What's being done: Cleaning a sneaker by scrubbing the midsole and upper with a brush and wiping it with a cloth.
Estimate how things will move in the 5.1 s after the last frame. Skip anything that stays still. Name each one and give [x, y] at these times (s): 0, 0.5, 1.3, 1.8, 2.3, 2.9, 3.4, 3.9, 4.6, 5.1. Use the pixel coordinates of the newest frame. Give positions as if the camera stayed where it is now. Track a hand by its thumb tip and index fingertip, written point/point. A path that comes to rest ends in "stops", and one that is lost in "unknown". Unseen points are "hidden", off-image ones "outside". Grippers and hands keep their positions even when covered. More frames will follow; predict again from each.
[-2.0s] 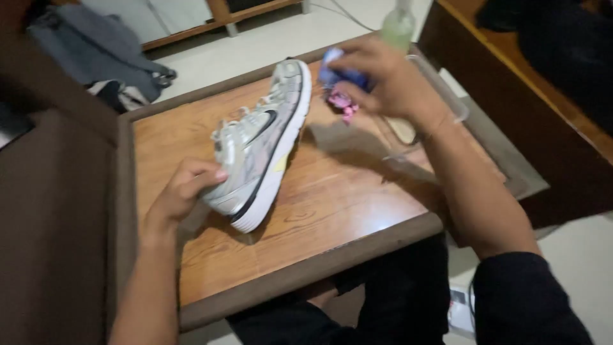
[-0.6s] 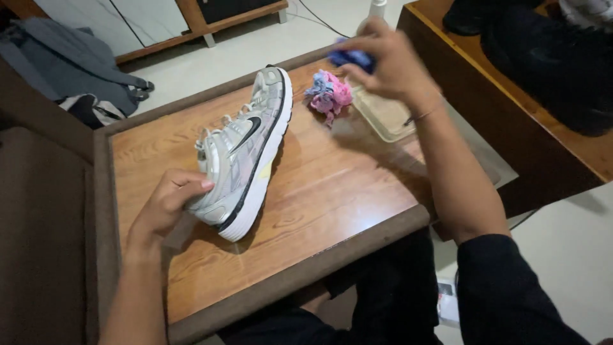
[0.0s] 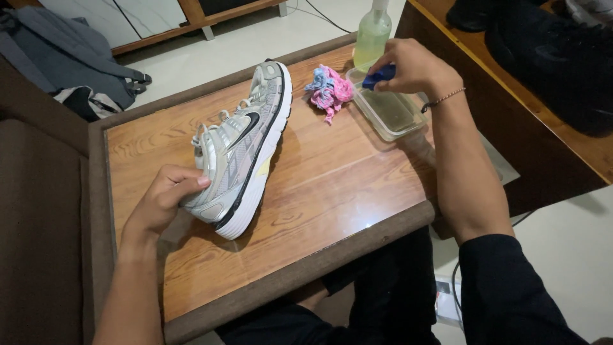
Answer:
blue scrub brush: [381, 76] [265, 175] [258, 184] [265, 157] [262, 164] [268, 147] [274, 160] [273, 155] [274, 155] [383, 62]
left hand: [209, 180]/[189, 203] [207, 177]/[209, 188] [209, 177]/[204, 194] [207, 177]/[204, 193] [210, 179]/[211, 190] [207, 179]/[201, 196] [212, 182]/[203, 201] [211, 182]/[206, 199] [211, 181]/[210, 198] [214, 181]/[198, 203]
right hand: [374, 90]/[372, 76] [262, 188]/[245, 172] [257, 202]/[241, 192] [264, 176]/[249, 162] [263, 183]/[243, 170] [269, 165]/[249, 153] [272, 179]/[252, 167] [272, 176]/[252, 162] [274, 175]/[253, 164] [374, 72]/[371, 57]

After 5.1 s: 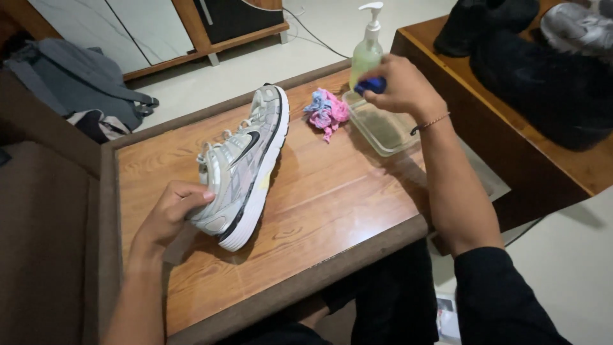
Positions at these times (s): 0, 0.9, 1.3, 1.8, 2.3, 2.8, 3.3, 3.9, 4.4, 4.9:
blue scrub brush: [372, 85] [370, 95] [276, 155] [273, 147] [277, 140] [277, 137] [270, 144] [278, 135] [282, 131] [345, 150]
left hand: [214, 195]/[199, 216] [217, 196]/[215, 211] [210, 189]/[214, 201] [217, 194]/[208, 210] [216, 193]/[210, 208] [216, 194]/[208, 209] [214, 194]/[203, 211] [213, 194]/[206, 207] [212, 194]/[201, 210] [212, 194]/[199, 209]
right hand: [364, 94]/[361, 81] [369, 110]/[364, 97] [277, 170]/[263, 156] [274, 160]/[262, 148] [278, 153]/[264, 142] [281, 149]/[264, 136] [273, 157]/[253, 147] [277, 147]/[263, 135] [280, 144]/[260, 132] [325, 147]/[325, 135]

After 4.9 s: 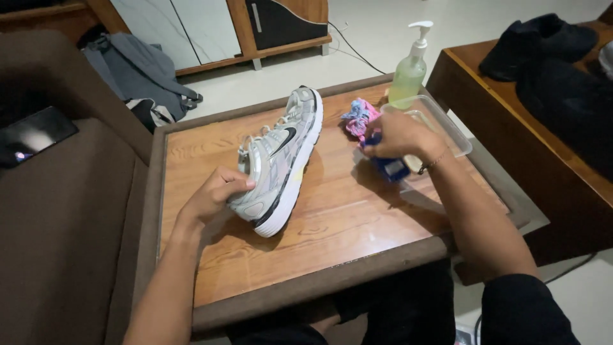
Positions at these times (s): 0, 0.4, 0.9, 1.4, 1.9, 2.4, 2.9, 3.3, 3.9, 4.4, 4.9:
pink and blue cloth: [360, 118] [350, 121] [348, 106] [316, 114] [303, 172] [314, 165] [282, 225] [309, 152] [296, 175] [321, 147] [291, 181]
right hand: [365, 156]/[365, 145] [357, 126]/[339, 107] [351, 114]/[340, 107] [324, 123]/[312, 98] [298, 184]/[291, 174] [302, 189]/[298, 172] [288, 251]/[275, 239] [305, 164]/[298, 151] [291, 191]/[289, 181] [331, 140]/[340, 127] [288, 194]/[279, 178]

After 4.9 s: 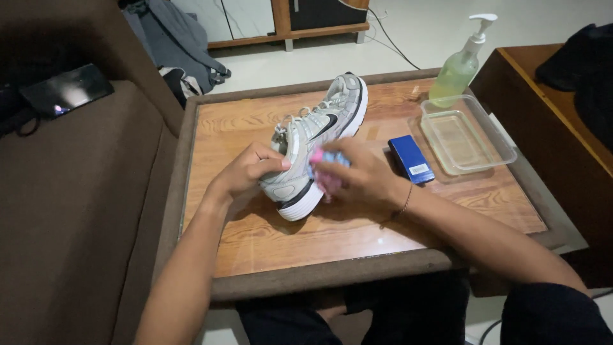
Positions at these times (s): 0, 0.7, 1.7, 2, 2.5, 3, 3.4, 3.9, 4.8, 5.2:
pink and blue cloth: [328, 170] [320, 195] [365, 133] [326, 156] [344, 147] [350, 135] [325, 134] [331, 165] [318, 198] [335, 170]
right hand: [318, 182]/[312, 165] [313, 206]/[310, 192] [360, 131]/[360, 121] [319, 169]/[317, 157] [330, 162]/[330, 148] [339, 160]/[356, 131] [311, 145]/[321, 139] [339, 187]/[318, 158] [321, 203]/[317, 185] [329, 186]/[329, 172]

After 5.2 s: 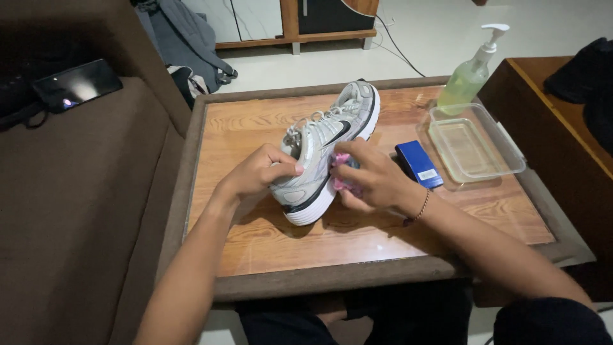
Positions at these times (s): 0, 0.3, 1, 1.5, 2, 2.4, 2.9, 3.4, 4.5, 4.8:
pink and blue cloth: [345, 173] [346, 170] [352, 160] [352, 155] [360, 157] [336, 158] [352, 147] [336, 161] [315, 220] [303, 203]
left hand: [301, 174]/[294, 187] [301, 172]/[295, 185] [302, 175]/[291, 188] [299, 172]/[290, 186] [301, 172]/[286, 185] [300, 170]/[281, 183] [300, 171]/[286, 183] [299, 170]/[287, 183] [298, 171]/[279, 181] [302, 170]/[281, 182]
right hand: [338, 190]/[339, 176] [338, 172]/[338, 157] [352, 160]/[343, 152] [349, 182]/[345, 151] [345, 163]/[355, 147] [324, 179]/[325, 139] [350, 159]/[346, 132] [338, 177]/[340, 172] [327, 249]/[311, 238] [312, 224]/[301, 208]

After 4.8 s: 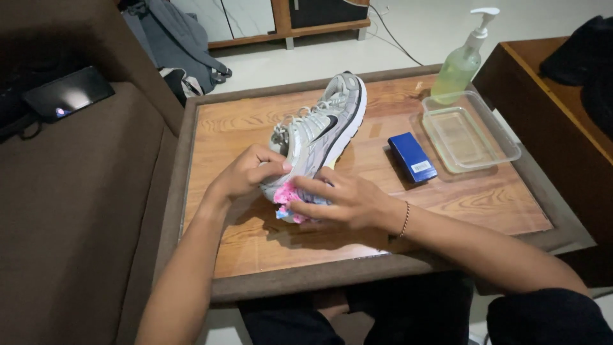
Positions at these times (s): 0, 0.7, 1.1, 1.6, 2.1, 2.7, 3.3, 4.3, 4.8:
blue scrub brush: [412, 157] [412, 157] [412, 157] [412, 157] [412, 157] [423, 166] [474, 105] [469, 108] [377, 123]
pink and blue cloth: [294, 201] [333, 147] [368, 98] [334, 174] [416, 91] [432, 108] stops
left hand: [291, 168]/[271, 181] [289, 164]/[274, 179] [291, 165]/[275, 180] [288, 169]/[279, 181] [288, 174]/[275, 190] [292, 175]/[281, 191] [290, 173]/[270, 187] [288, 173]/[290, 189] [289, 173]/[275, 189]
right hand: [303, 222]/[291, 207] [340, 162]/[328, 150] [370, 114]/[362, 97] [324, 189]/[318, 176] [393, 109]/[393, 84] [397, 148]/[412, 127] [467, 119]/[468, 98] [464, 122]/[461, 100] [364, 141]/[356, 123]

